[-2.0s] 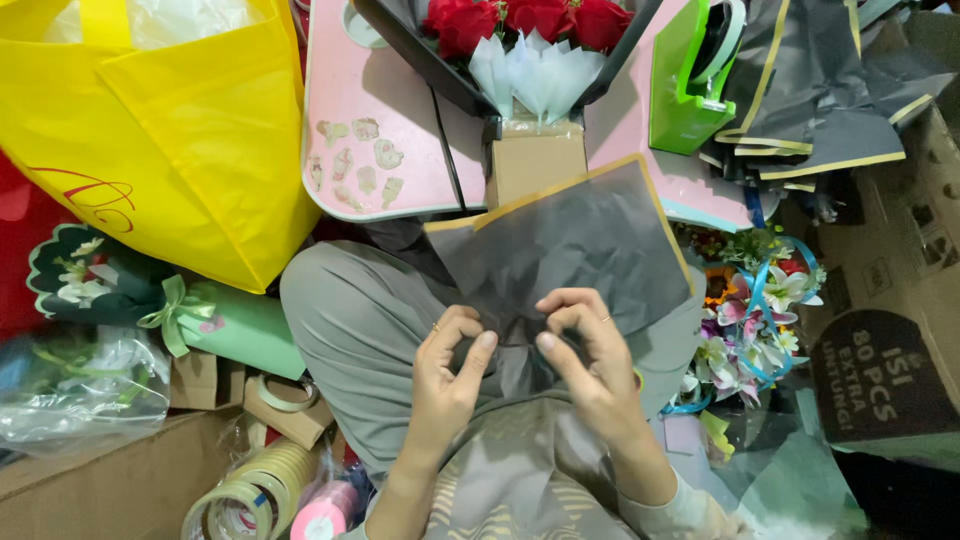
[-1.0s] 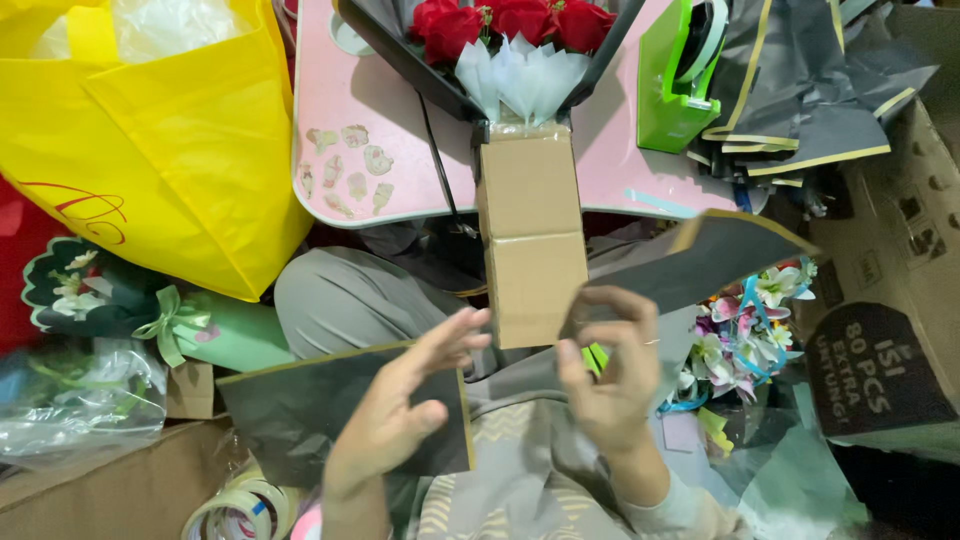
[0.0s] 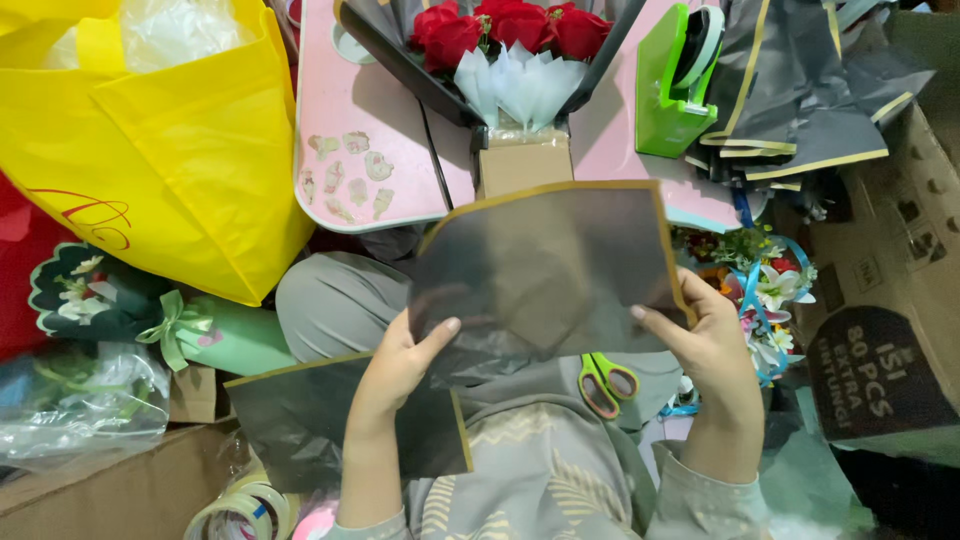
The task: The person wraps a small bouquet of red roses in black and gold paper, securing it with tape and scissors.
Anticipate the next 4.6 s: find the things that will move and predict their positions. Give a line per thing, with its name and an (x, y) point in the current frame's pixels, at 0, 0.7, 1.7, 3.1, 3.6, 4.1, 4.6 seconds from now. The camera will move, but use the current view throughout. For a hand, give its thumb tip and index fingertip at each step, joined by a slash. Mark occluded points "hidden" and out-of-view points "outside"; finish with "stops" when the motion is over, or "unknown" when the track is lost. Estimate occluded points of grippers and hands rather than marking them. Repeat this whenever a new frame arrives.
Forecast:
black wrapping sheet with gold border: (543, 270) (489, 337) (544, 271) (513, 301) (550, 303) (586, 294) (585, 332)
left hand: (454, 318)/(458, 288) (494, 327)/(494, 291) (489, 304)/(504, 272) (501, 311)/(488, 273) (556, 336)/(548, 298) (544, 326)/(549, 323) (516, 364)/(536, 336)
right hand: (626, 315)/(637, 294) (539, 422)/(543, 403) (590, 314)/(567, 275) (575, 340)/(591, 300) (547, 337)/(555, 308) (559, 314)/(572, 293) (659, 315)/(638, 267)

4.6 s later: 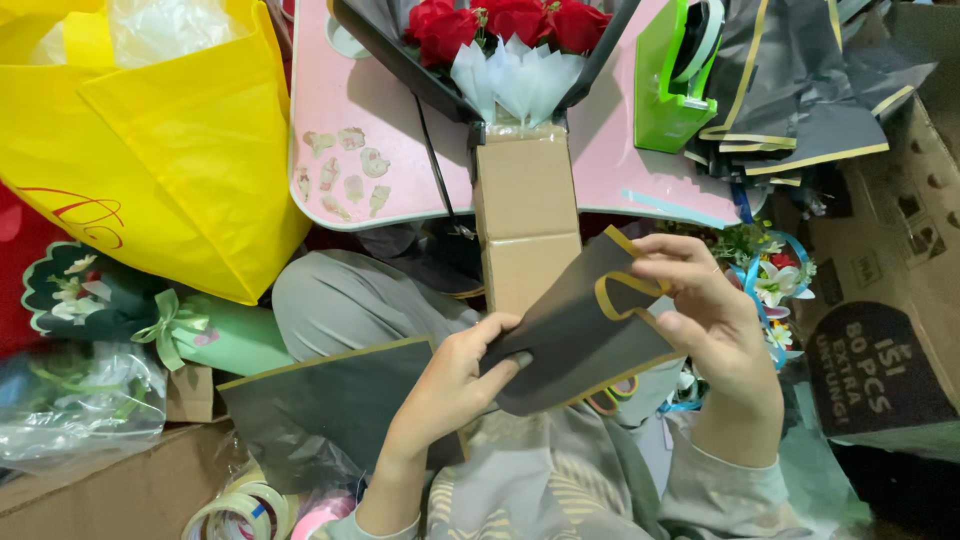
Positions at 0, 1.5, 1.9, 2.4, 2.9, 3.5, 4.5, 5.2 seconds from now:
black wrapping sheet with gold border: (585, 330) (587, 262) (576, 259) (578, 271) (530, 226) (562, 180) (477, 299) (446, 330)
left hand: (515, 362)/(535, 334) (500, 326)/(529, 341) (502, 320)/(515, 297) (473, 329)/(467, 292) (500, 309)/(491, 264) (471, 305)/(477, 281) (509, 300)/(527, 281) (447, 341)/(469, 326)
right hand: (660, 313)/(639, 264) (635, 310)/(636, 275) (606, 322)/(617, 300) (664, 283)/(668, 253) (605, 314)/(620, 253) (742, 269)/(687, 214) (555, 334)/(507, 286) (555, 340)/(523, 310)

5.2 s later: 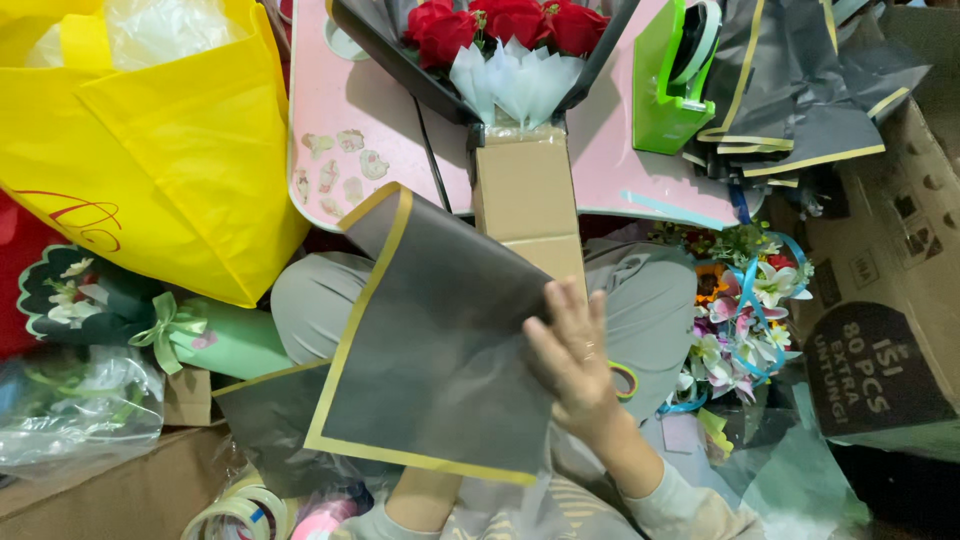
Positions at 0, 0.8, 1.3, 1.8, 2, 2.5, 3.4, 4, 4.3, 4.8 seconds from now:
black wrapping sheet with gold border: (442, 337) (442, 301) (463, 302) (469, 282) (472, 287) (493, 291) (532, 276) (557, 313) (567, 328) (572, 352)
left hand: (443, 347)/(466, 332) (416, 337)/(450, 321) (464, 301)/(525, 276) (453, 340)/(514, 293) (476, 311)/(497, 276) (498, 319)/(499, 283) (547, 330)/(564, 341) (541, 347)/(538, 378) (524, 377)/(495, 389) (548, 389)/(495, 391)
right hand: (551, 348)/(519, 319) (531, 328)/(489, 316) (533, 347)/(487, 322) (503, 381)/(486, 308) (515, 370)/(498, 326) (566, 318)/(571, 330) (567, 327)/(612, 271) (599, 303)/(638, 235) (594, 310)/(585, 308) (579, 289)/(575, 293)

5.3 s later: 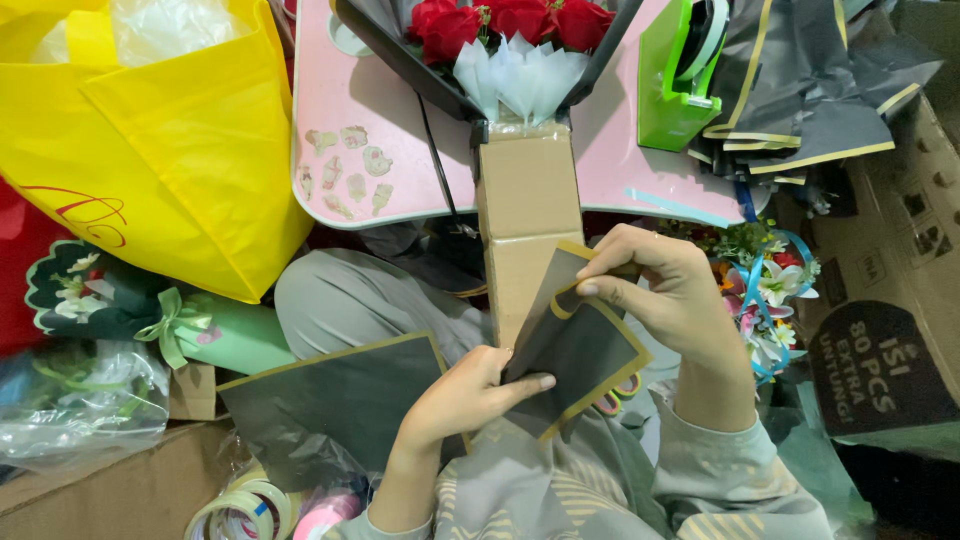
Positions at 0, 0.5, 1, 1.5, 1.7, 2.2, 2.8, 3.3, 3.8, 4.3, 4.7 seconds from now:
black wrapping sheet with gold border: (573, 342) (538, 268) (639, 134) (549, 169) (524, 194) (535, 118) (541, 116) (541, 108) (542, 101) (547, 99) (556, 103)
red rose bouquet with cardboard handle: (523, 108) (523, 108) (523, 108) (496, 82) (470, 86) (462, 80) (454, 76) stops
left hand: (549, 375)/(504, 395) (530, 315)/(539, 300) (572, 203)/(568, 188) (483, 175)/(497, 169) (458, 177)/(474, 175) (458, 128)/(475, 124) (460, 133)/(460, 117) (469, 138)/(466, 133) (462, 128)/(464, 119) (463, 132)/(472, 122) (466, 135)/(476, 128)
right hand: (583, 283)/(579, 280) (544, 337)/(547, 291) (590, 212)/(602, 189) (497, 220)/(517, 195) (458, 219)/(471, 227) (488, 166)/(497, 148) (489, 156)/(516, 140) (490, 149)/(509, 132) (486, 144)/(501, 129) (485, 135)/(502, 120) (487, 140)/(497, 131)

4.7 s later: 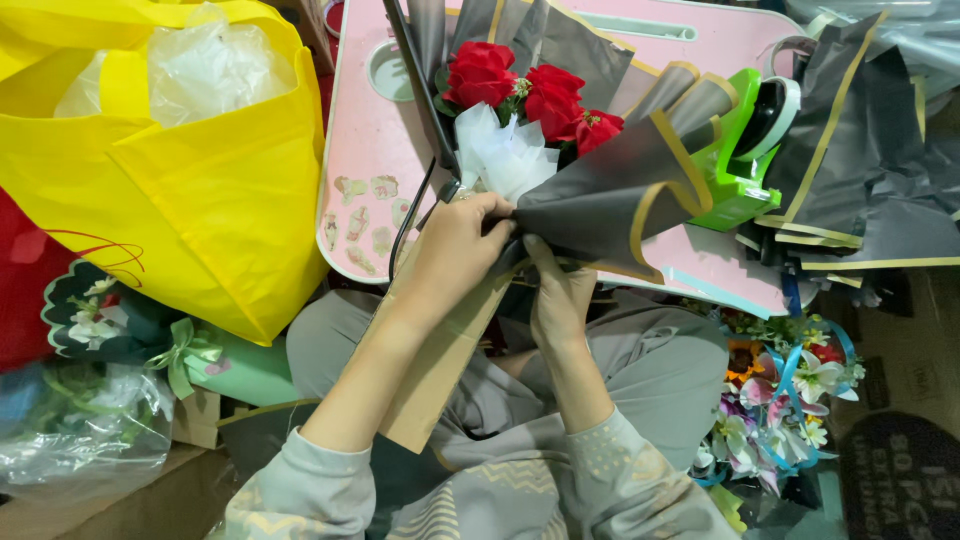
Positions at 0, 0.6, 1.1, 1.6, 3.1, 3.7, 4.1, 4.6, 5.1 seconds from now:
black wrapping sheet with gold border: (607, 202) (627, 195) (633, 204) (602, 213) (601, 201) (590, 176) stops
left hand: (507, 224)/(518, 217) (525, 233)/(531, 218) (543, 238)/(547, 225) (515, 234)/(519, 223) (517, 219)/(510, 216) (526, 223)/(512, 235) (502, 216)/(506, 220) (525, 229)/(520, 234) (522, 232)/(521, 236)
right hand: (529, 230)/(540, 221) (533, 224)/(553, 211) (550, 236)/(570, 219) (542, 263)/(557, 250) (541, 245)/(546, 237) (544, 233)/(546, 220) (539, 231)/(545, 222) (540, 234)/(540, 222) (643, 187)/(664, 147)

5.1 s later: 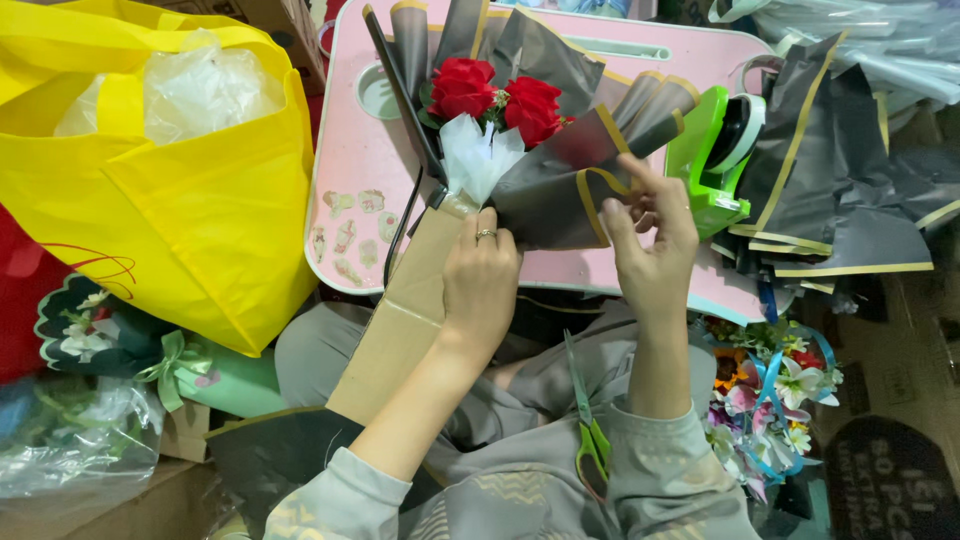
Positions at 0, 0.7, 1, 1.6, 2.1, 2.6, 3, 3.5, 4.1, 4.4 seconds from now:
right hand: (608, 197)/(626, 159) (602, 173)/(587, 160) (615, 154)/(609, 163) (551, 243)/(558, 212) (552, 205)/(547, 192) (563, 257)/(567, 239) (524, 244)/(525, 224) (542, 257)/(551, 234) (611, 138)/(611, 135) (621, 127)/(623, 124)

